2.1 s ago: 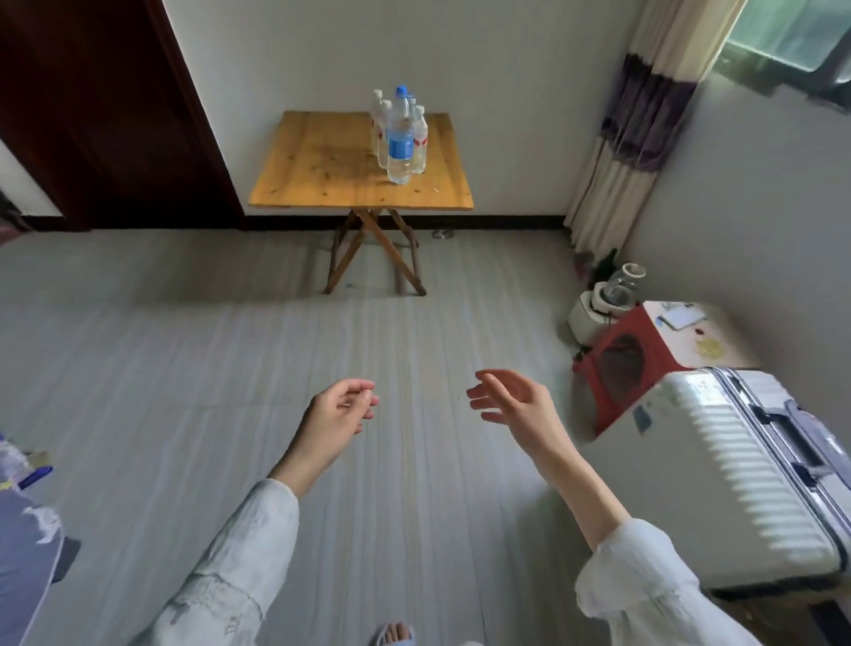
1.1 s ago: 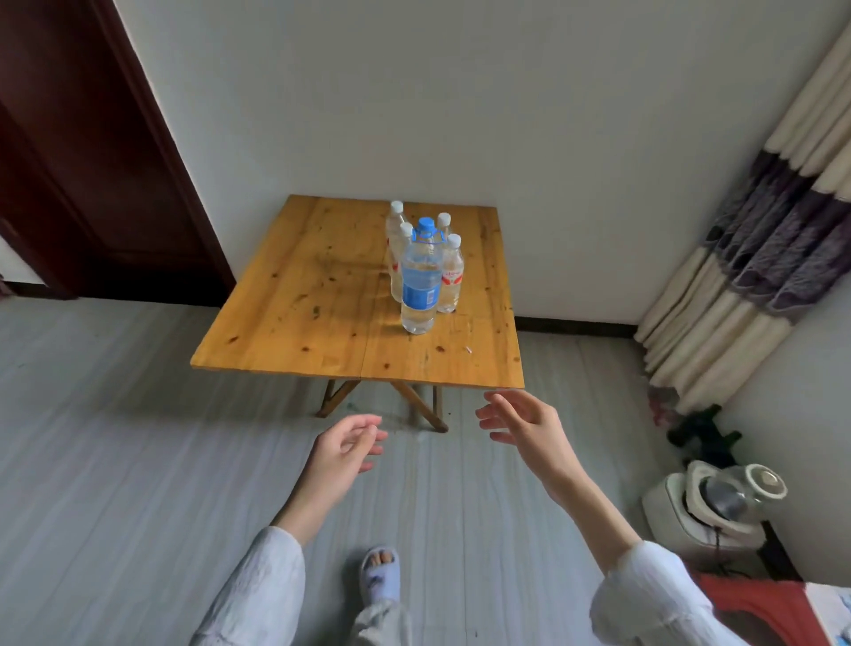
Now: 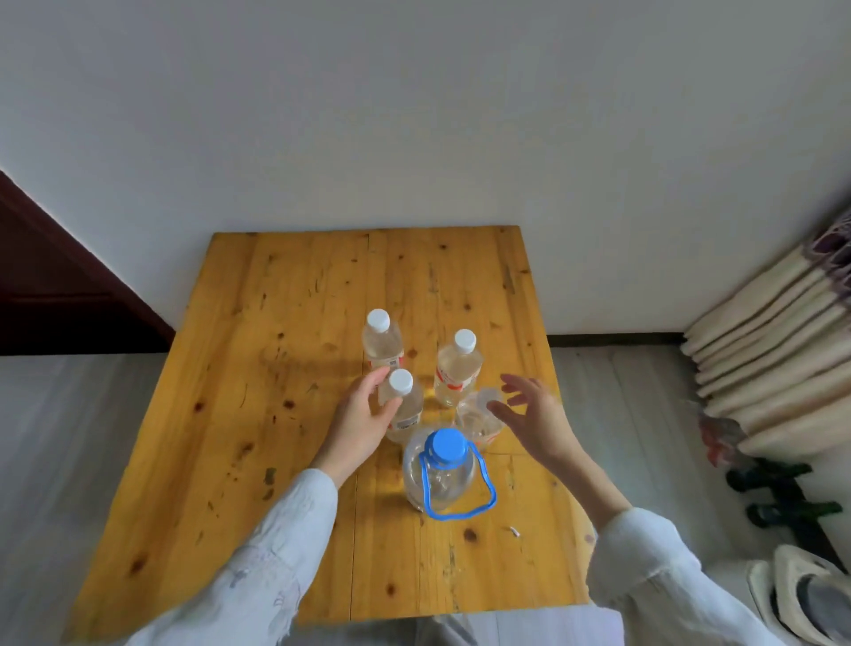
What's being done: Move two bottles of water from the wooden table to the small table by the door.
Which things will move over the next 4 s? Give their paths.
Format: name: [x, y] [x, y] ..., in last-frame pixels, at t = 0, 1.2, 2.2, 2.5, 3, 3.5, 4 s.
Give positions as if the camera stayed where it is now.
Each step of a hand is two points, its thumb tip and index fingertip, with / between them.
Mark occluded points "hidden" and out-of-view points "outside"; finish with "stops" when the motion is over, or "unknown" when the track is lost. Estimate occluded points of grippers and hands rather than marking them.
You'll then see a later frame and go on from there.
small white-capped water bottle: [402, 406] [341, 522] hidden hidden hidden hidden hidden
small white-capped water bottle: [479, 418] [516, 578] hidden hidden hidden hidden hidden
left hand: [401, 394]/[394, 364] [337, 513]/[334, 479] unknown
right hand: [487, 401]/[500, 373] [526, 571]/[552, 551] unknown

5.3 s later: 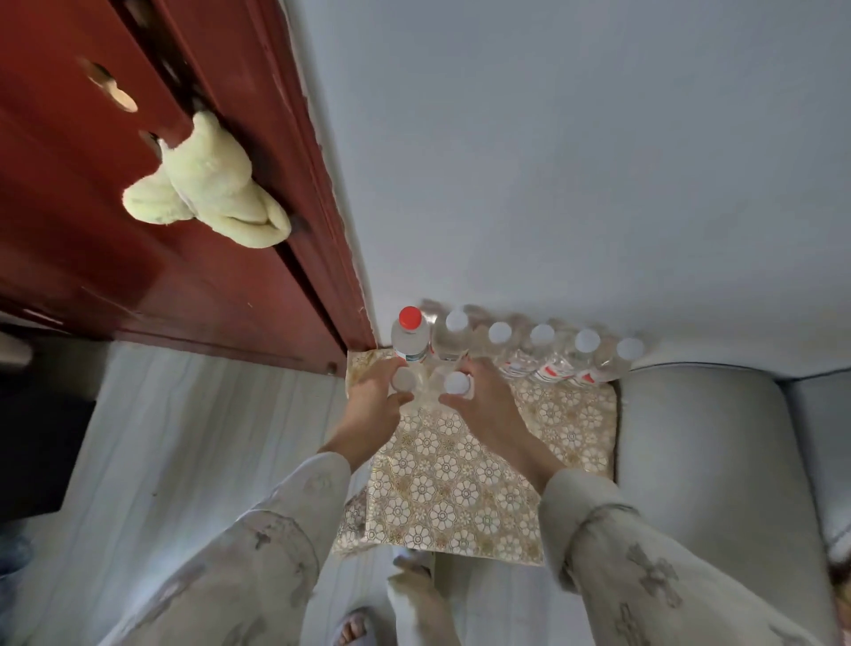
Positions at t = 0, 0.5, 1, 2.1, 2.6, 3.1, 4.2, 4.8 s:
small white-capped water bottle: [406, 386] [415, 365] [396, 377] hidden hidden hidden hidden hidden
left hand: [405, 393]/[407, 366] [412, 371]/[414, 349] [384, 398]/[370, 363] unknown
right hand: [437, 394]/[451, 372] [441, 373]/[455, 352] [430, 411]/[442, 385] unknown

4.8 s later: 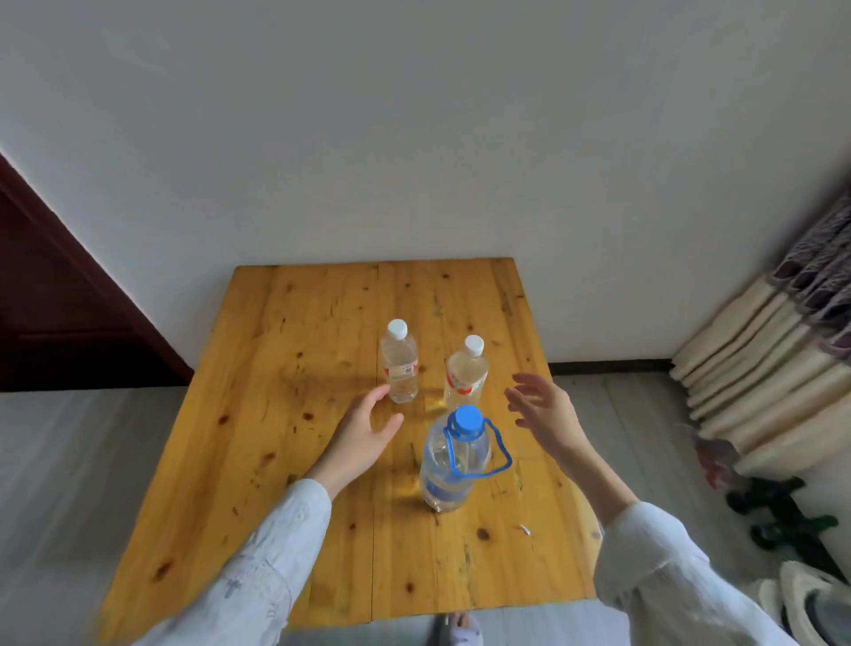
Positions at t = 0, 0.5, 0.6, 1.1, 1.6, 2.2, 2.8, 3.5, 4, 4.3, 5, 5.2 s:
small white-capped water bottle: [400, 362] [406, 360] [403, 360] [469, 339] [799, 634] hidden hidden hidden hidden hidden hidden hidden
small white-capped water bottle: [465, 373] [463, 374] [463, 373] [519, 373] outside hidden hidden hidden hidden hidden hidden hidden
left hand: [401, 409]/[393, 381] [412, 338]/[406, 315] [408, 338]/[403, 318] [479, 312]/[482, 288] outside unknown
right hand: [506, 387]/[510, 376] [466, 356]/[473, 339] [465, 356]/[473, 340] [533, 341]/[545, 338] outside unknown

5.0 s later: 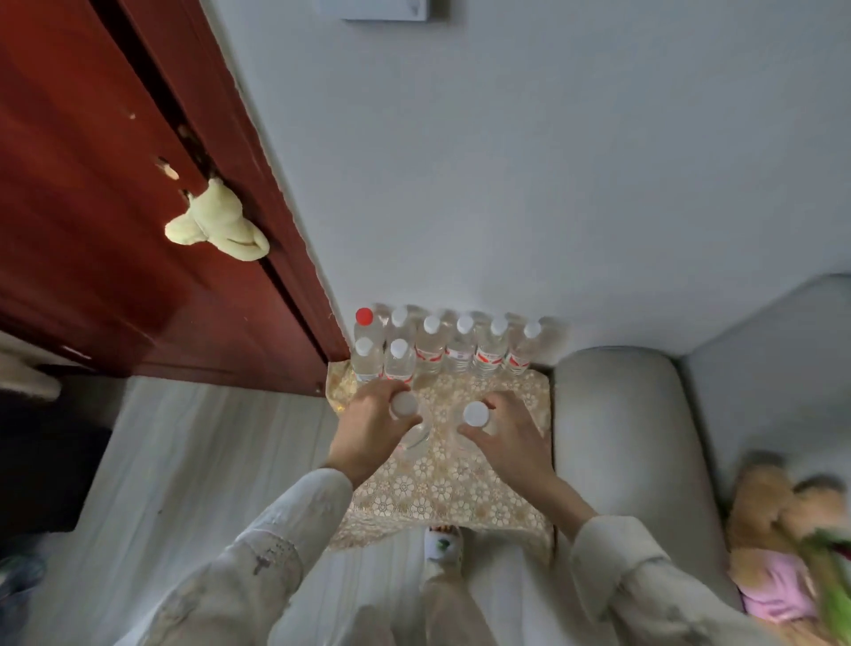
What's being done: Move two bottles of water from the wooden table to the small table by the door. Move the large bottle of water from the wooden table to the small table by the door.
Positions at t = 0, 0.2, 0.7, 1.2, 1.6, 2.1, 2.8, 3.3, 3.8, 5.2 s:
small white-capped water bottle: [410, 420] [429, 390] [433, 365] [433, 362] [431, 369] [431, 369] hidden hidden hidden hidden
small white-capped water bottle: [471, 429] [472, 396] [464, 371] [461, 365] [464, 369] [464, 369] hidden hidden hidden hidden
left hand: [421, 417]/[409, 390] [435, 383]/[427, 361] [431, 356]/[439, 347] [433, 355]/[435, 337] [398, 388]/[390, 374] outside unknown
right hand: [456, 422]/[475, 402] [465, 388]/[482, 376] [461, 364]/[472, 354] [453, 359]/[461, 348] [424, 387]/[431, 374] outside unknown

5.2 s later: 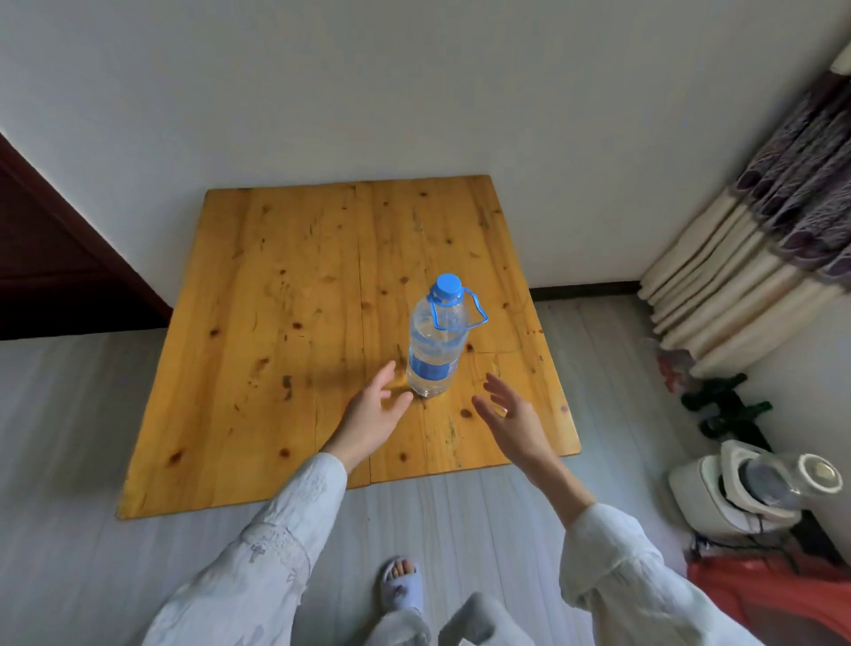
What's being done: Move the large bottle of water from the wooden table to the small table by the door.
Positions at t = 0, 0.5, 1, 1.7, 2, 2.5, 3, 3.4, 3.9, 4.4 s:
large water bottle with blue cap and handle: [437, 340] [444, 319] [443, 293] [487, 296] [576, 376] outside hidden hidden hidden hidden
left hand: [411, 391]/[394, 357] [454, 310]/[431, 287] [448, 253]/[430, 260] [483, 274]/[480, 257] [574, 361]/[581, 327] outside unknown
right hand: [471, 395]/[485, 369] [452, 329]/[463, 292] [452, 283]/[459, 262] [490, 287]/[520, 261] [578, 381]/[634, 360] unknown

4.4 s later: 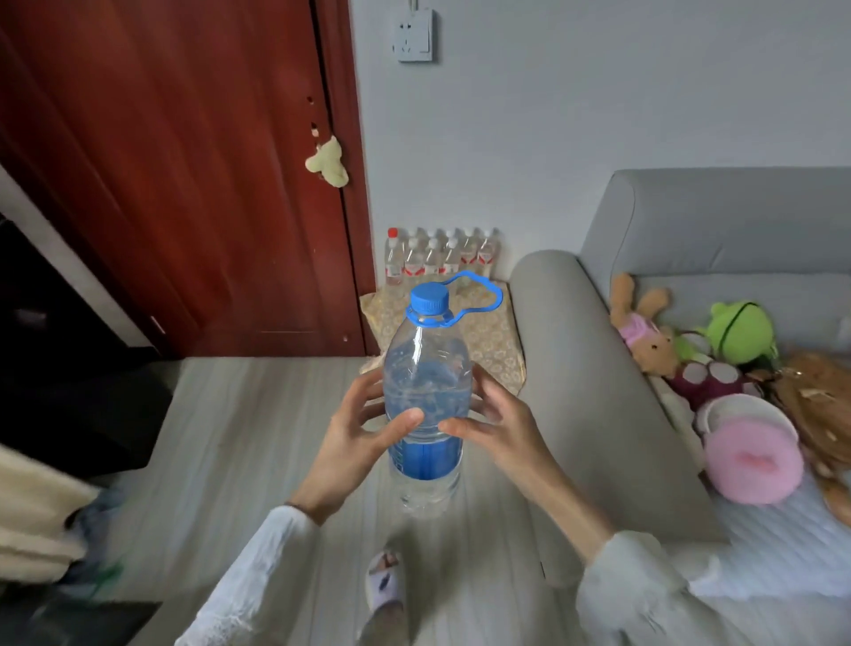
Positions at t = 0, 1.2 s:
large water bottle with blue cap and handle: [427, 404] [483, 233]
left hand: [420, 414]/[403, 367] [482, 244]/[471, 230]
right hand: [438, 424]/[446, 369] [489, 241]/[491, 227]

